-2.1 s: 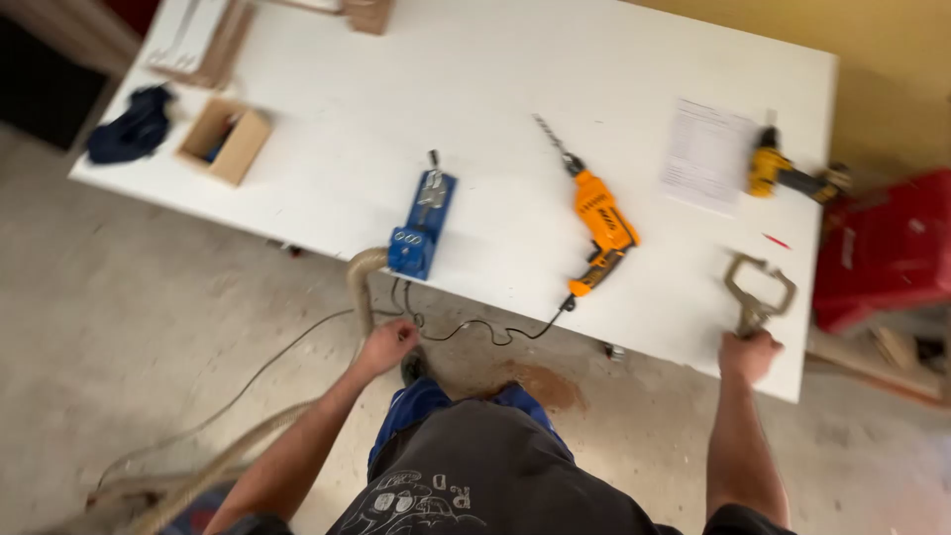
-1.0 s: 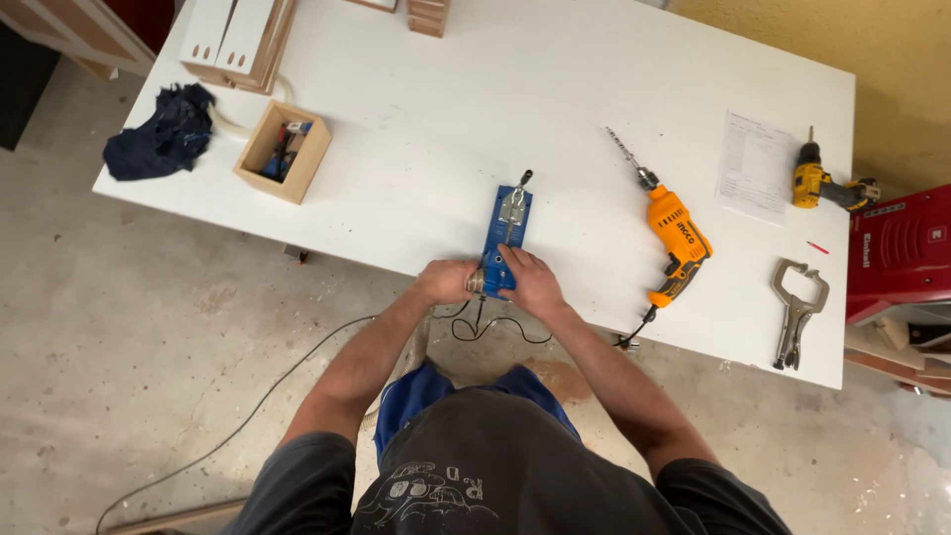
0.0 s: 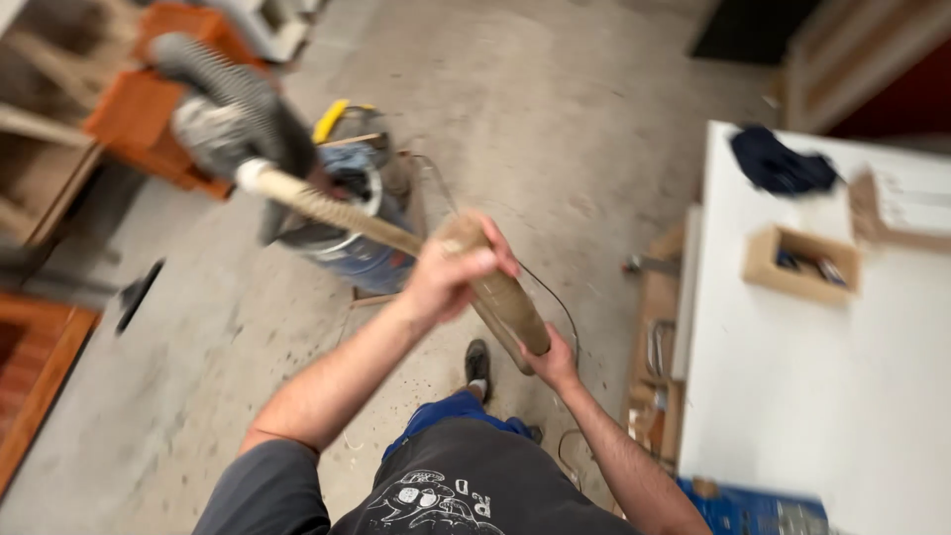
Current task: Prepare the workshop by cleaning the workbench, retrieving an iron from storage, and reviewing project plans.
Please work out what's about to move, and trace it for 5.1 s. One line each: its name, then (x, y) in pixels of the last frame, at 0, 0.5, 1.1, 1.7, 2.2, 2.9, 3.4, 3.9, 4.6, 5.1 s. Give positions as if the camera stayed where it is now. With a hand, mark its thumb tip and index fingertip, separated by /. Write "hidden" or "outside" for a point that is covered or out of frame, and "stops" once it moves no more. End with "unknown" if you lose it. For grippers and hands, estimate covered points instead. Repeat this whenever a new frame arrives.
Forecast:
beige ribbed vacuum hose: (498, 305) (341, 60) (238, 92) (263, 102) (352, 134) stops
black vacuum power cord: (557, 302) (557, 302) (557, 302) (557, 302) (557, 302) (557, 302) (557, 302) (577, 294) (512, 260) (422, 284)
left hand: (500, 260)/(503, 242) outside (126, 273)/(137, 273) (239, 248)/(230, 243) unknown
right hand: (516, 347)/(531, 324) (344, 96)/(367, 90) (220, 32)/(229, 35) (264, 40)/(279, 42) (466, 236)/(482, 242) (632, 504)/(628, 500) (668, 472)/(747, 515) (687, 478)/(758, 522) (636, 467)/(695, 489) (446, 366)/(455, 372)

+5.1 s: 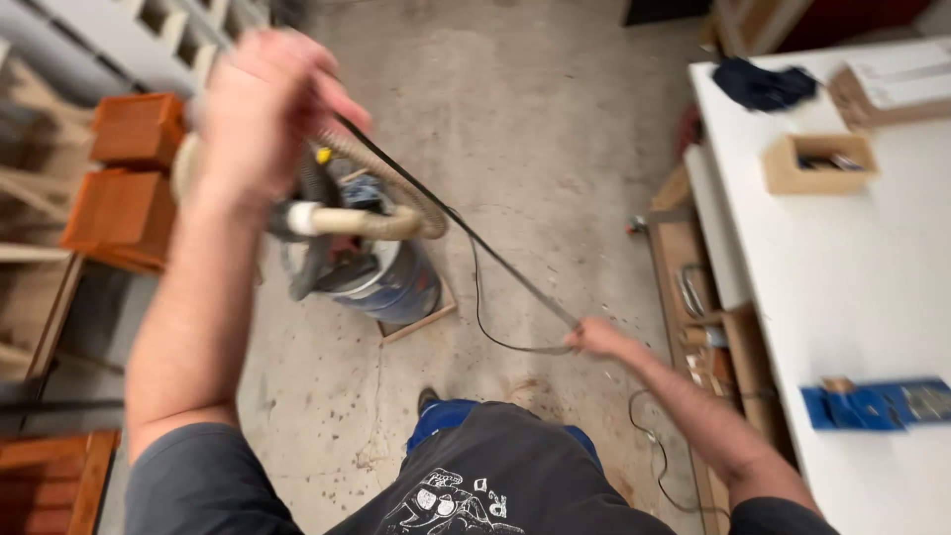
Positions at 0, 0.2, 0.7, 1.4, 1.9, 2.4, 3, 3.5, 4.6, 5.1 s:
black vacuum power cord: (513, 272) (455, 174) (254, 85) (305, 148) (449, 212) stops
blue pocket-hole jig: (877, 404) (877, 404) (877, 404) (877, 404) (877, 404) (877, 404) (877, 404) (873, 395) outside outside
right hand: (563, 340)/(569, 345) (542, 213)/(557, 232) (233, 52)/(249, 54) (218, 53)/(237, 66) (475, 297)/(481, 302) (644, 434)/(638, 437) (816, 399)/(877, 416) (850, 412)/(915, 401) outside outside

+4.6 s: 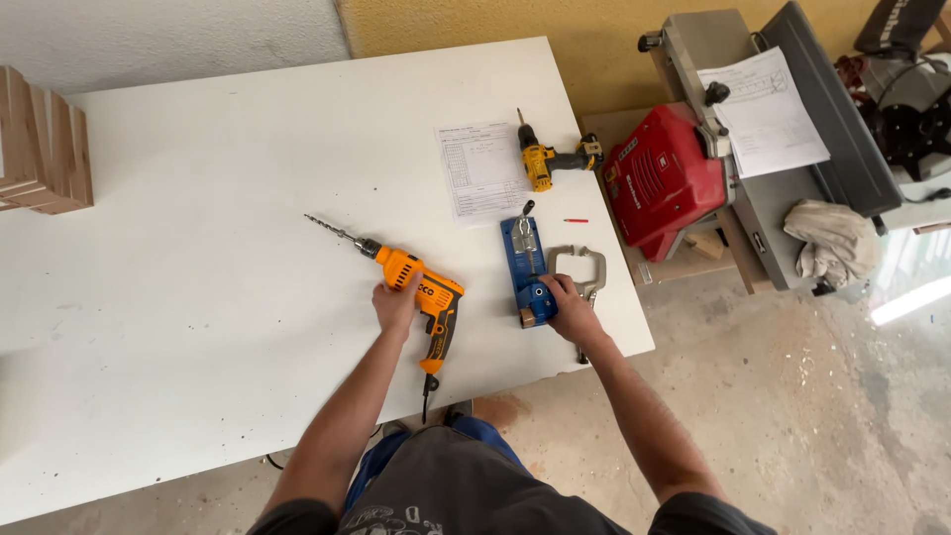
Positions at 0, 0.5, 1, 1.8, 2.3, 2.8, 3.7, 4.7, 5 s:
metal locking C-clamp: (581, 294) (582, 290) (582, 279) (582, 275) (587, 286) stops
orange corded drill: (419, 282) (450, 259) (491, 179) (502, 159) (507, 179) stops
black drill power cord: (425, 412) (425, 412) (425, 412) (425, 412) (425, 412) (464, 409) (425, 440) (513, 336) (548, 280)
left hand: (423, 269)/(389, 286) (465, 236)/(429, 244) (508, 161)/(474, 159) (518, 135)/(484, 136) (426, 313)/(427, 323) (291, 460)/(273, 473) outside (519, 449)/(521, 445) (590, 321)/(595, 321)
right hand: (552, 321)/(541, 278) (576, 335)/(588, 316) (585, 323)/(593, 309) (581, 320)/(590, 306) (528, 313)/(571, 279) (534, 314)/(568, 285) outside (559, 357)/(543, 353) (557, 276)/(557, 268)

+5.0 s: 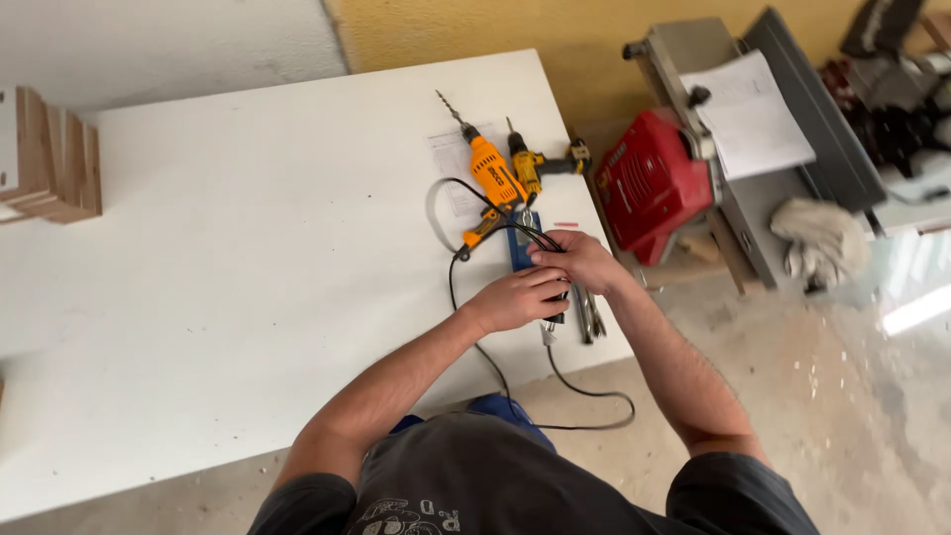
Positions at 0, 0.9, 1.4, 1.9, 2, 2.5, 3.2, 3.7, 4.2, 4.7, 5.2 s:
black drill power cord: (528, 267) (555, 219) (509, 391) stops
left hand: (562, 299)/(567, 299) (439, 377)/(436, 362) (359, 454)/(352, 439) outside outside outside outside outside outside outside outside
right hand: (529, 256)/(530, 249) (540, 158)/(551, 160) (533, 139)/(551, 136) (255, 500)/(272, 500) outside outside outside outside outside outside outside

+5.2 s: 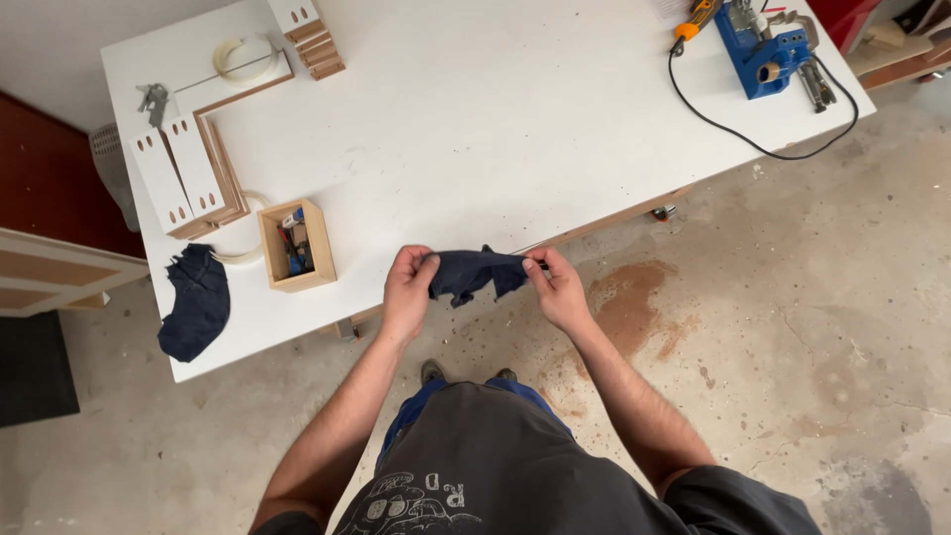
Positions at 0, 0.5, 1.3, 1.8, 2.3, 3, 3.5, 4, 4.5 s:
dark navy rag with blue patch: (477, 275) (429, 266) (451, 282) (439, 318) (380, 266) (623, 224) (388, 176) (536, 117) (583, 198)
left hand: (434, 258)/(433, 254) (384, 197)/(385, 196) (398, 256)/(398, 259) (401, 298)/(398, 295) (415, 261)/(373, 253) (621, 229)/(630, 214) (404, 179)/(395, 173) (558, 148)/(553, 113) (565, 188)/(569, 196)
right hand: (526, 261)/(524, 259) (461, 278)/(464, 265) (451, 265)/(460, 257) (457, 297)/(464, 291) (422, 285)/(438, 277) (593, 345)/(590, 357) (576, 272)/(577, 284) (579, 251)/(575, 259) (609, 244)/(602, 252)

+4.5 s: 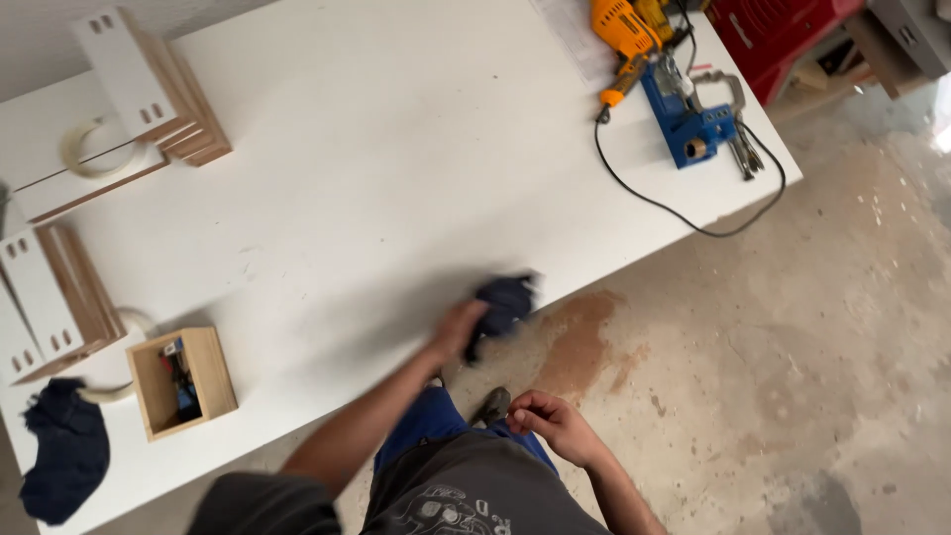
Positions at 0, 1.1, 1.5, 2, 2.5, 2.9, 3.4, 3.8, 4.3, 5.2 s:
dark navy rag with blue patch: (501, 308) (615, 256) (469, 204) (260, 49) outside (621, 319) (437, 59) outside (525, 66) (677, 377)
left hand: (478, 304)/(485, 306) (607, 276)/(624, 255) (441, 206)/(452, 206) (288, 55)/(259, 37) (458, 18)/outside (632, 300)/(637, 308) (426, 73)/(428, 75) outside (526, 110)/(541, 81) (679, 348)/(683, 360)
right hand: (516, 410)/(510, 416) (491, 295)/(483, 303) (490, 267)/(484, 278) (479, 253)/(482, 255) (475, 245)/(484, 254) (477, 276)/(487, 279) (482, 250)/(489, 251) (481, 239)/(490, 244) (477, 249)/(489, 258) (684, 370)/(666, 367)

